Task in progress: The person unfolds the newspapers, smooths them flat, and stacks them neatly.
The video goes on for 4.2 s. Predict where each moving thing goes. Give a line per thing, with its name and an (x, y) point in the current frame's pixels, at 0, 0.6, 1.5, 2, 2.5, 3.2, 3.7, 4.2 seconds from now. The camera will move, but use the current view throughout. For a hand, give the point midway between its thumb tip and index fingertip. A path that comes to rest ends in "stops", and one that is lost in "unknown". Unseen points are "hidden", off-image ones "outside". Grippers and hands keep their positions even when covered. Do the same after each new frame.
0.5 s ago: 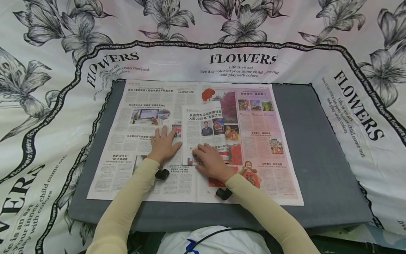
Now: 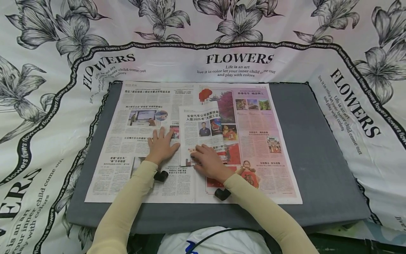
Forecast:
newspaper with city skyline photos: (202, 134) (202, 133) (202, 132) (217, 130) (224, 128) (224, 131) stops
right hand: (196, 159) (196, 156) (220, 136) (253, 136) (267, 145) (259, 150) (238, 153) (234, 148)

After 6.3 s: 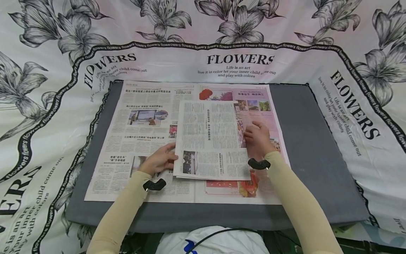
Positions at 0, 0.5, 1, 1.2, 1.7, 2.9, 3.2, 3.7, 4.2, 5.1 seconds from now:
newspaper with city skyline photos: (210, 139) (209, 139) (211, 138) (211, 139) (211, 139) (211, 138) (211, 138) (210, 139) (220, 137) (241, 133)
left hand: (181, 149) (182, 144) (182, 142) (180, 141) (178, 141) (181, 142) (182, 146) (182, 150) stops
right hand: (253, 123) (222, 129) (187, 162) (182, 165) (177, 168) (187, 156) (190, 150) (211, 130) (259, 116) (312, 133)

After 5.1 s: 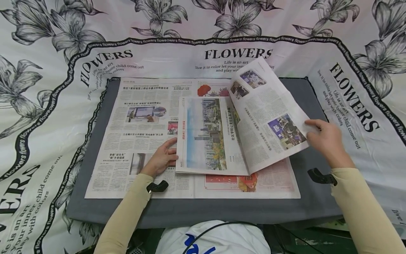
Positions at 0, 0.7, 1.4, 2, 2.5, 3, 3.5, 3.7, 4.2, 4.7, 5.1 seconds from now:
newspaper with city skyline photos: (240, 129) (242, 133) (242, 135) (242, 135) (236, 130) (227, 133) (220, 138) (219, 139) (212, 148) (212, 149) (223, 147)
left hand: (181, 147) (181, 147) (180, 146) (193, 151) (192, 146) (180, 141) (166, 139) (165, 137) (160, 143) (158, 132) (171, 137)
right hand: (311, 127) (319, 150) (313, 162) (304, 164) (292, 162) (295, 156) (297, 144) (292, 132) (255, 114) (259, 120) (271, 127)

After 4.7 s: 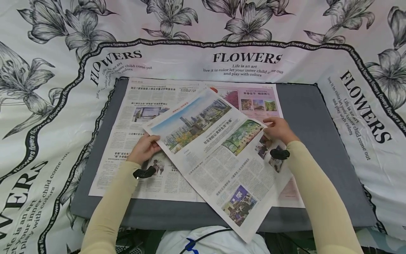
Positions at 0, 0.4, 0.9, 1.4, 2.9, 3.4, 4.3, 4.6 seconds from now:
newspaper with city skyline photos: (218, 152) (228, 151) (234, 150) (232, 146) (218, 141) (211, 137) stops
left hand: (164, 134) (177, 139) (192, 143) (190, 141) (177, 147) (171, 145) stops
right hand: (266, 125) (278, 132) (286, 141) (281, 145) (262, 147) (255, 141) (264, 134) (248, 128)

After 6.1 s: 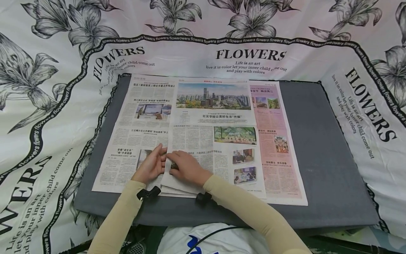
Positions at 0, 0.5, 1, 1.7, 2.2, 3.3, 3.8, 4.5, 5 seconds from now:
newspaper with city skyline photos: (214, 134) (213, 134) (214, 134) (215, 133) (215, 134) (261, 131) (250, 133) (228, 132) (223, 135)
left hand: (170, 146) (171, 147) (175, 149) (175, 152) (175, 153) (173, 152) (158, 146) (136, 145) (133, 149)
right hand: (170, 162) (172, 156) (176, 155) (196, 138) (218, 124) (354, 110) (373, 129) (341, 160) (332, 167)

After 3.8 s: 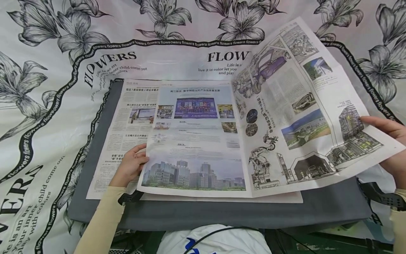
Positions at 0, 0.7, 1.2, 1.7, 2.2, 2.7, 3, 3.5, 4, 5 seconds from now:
newspaper with city skyline photos: (242, 133) (222, 133) (217, 136) (216, 136) (216, 136) (216, 136) (216, 137) (215, 137) (204, 136) (196, 137)
left hand: (153, 150) (131, 150) (128, 154) (127, 155) (127, 157) (127, 160) (127, 160) (126, 155) (112, 158) (101, 159)
right hand: (360, 124) (332, 155) (324, 163) (324, 161) (319, 163) (319, 163) (318, 163) (316, 159) (302, 156) (293, 157)

